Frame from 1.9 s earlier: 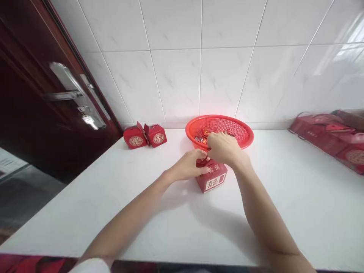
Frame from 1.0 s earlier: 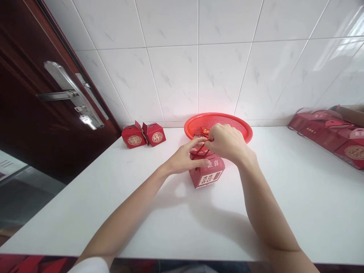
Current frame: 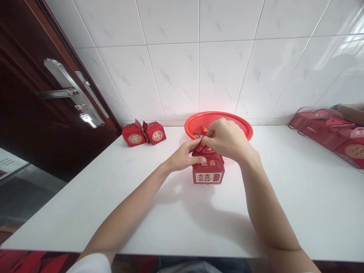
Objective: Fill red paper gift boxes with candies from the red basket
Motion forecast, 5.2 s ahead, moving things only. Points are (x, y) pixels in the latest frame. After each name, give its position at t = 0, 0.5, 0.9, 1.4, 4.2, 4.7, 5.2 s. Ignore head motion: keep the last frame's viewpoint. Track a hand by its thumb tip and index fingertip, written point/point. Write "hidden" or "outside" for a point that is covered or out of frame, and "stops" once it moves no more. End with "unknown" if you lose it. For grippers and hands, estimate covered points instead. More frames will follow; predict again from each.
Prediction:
red paper gift box: (208, 168) (209, 171) (208, 174) (209, 174) hidden (315, 150) (315, 150)
left hand: (211, 162)/(214, 147) (212, 162)/(215, 150) (211, 181)/(214, 159) (211, 181)/(216, 164) (184, 150)/(176, 156) (175, 142)/(172, 147) (152, 128)/(151, 126)
right hand: (212, 141)/(216, 143) (210, 144)/(216, 143) (208, 146)/(212, 142) (207, 148)/(210, 143) unknown

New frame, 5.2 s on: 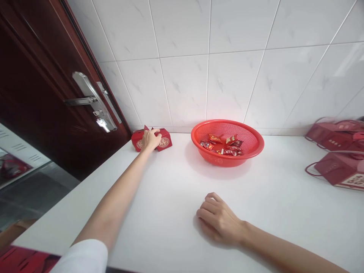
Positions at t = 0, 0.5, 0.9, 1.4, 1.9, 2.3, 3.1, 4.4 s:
red paper gift box: (163, 140) (180, 164) (206, 181) (205, 180) (209, 180) (211, 183) (209, 183) (209, 178)
left hand: (160, 134)/(159, 132) (166, 144)/(170, 142) (206, 160)/(206, 157) (205, 166)/(209, 156) (195, 167)/(208, 156) (200, 169)/(206, 158) (193, 177)/(208, 162) (195, 180)/(204, 156)
right hand: (204, 216)/(200, 223) (210, 192)/(206, 187) (217, 179)/(218, 163) (208, 179)/(212, 157) (225, 168)/(215, 171) (229, 178)/(210, 175) (221, 205)/(222, 213) (226, 202)/(216, 184)

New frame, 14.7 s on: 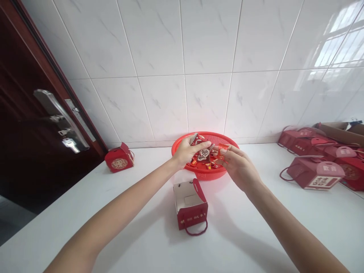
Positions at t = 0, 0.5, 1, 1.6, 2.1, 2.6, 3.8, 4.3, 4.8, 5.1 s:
handful of wrapped candies: (204, 151) (214, 146) stops
left hand: (214, 142)/(206, 143) (206, 126)/(206, 134) (211, 140)/(210, 140) (211, 141)/(209, 140) (210, 143)/(208, 144) unknown

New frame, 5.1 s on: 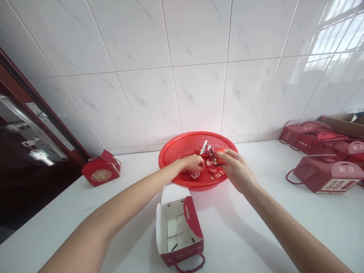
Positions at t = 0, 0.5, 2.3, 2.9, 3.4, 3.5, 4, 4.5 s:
right hand: (217, 150)/(222, 157) (217, 149)/(221, 156) (222, 148)/(224, 153) stops

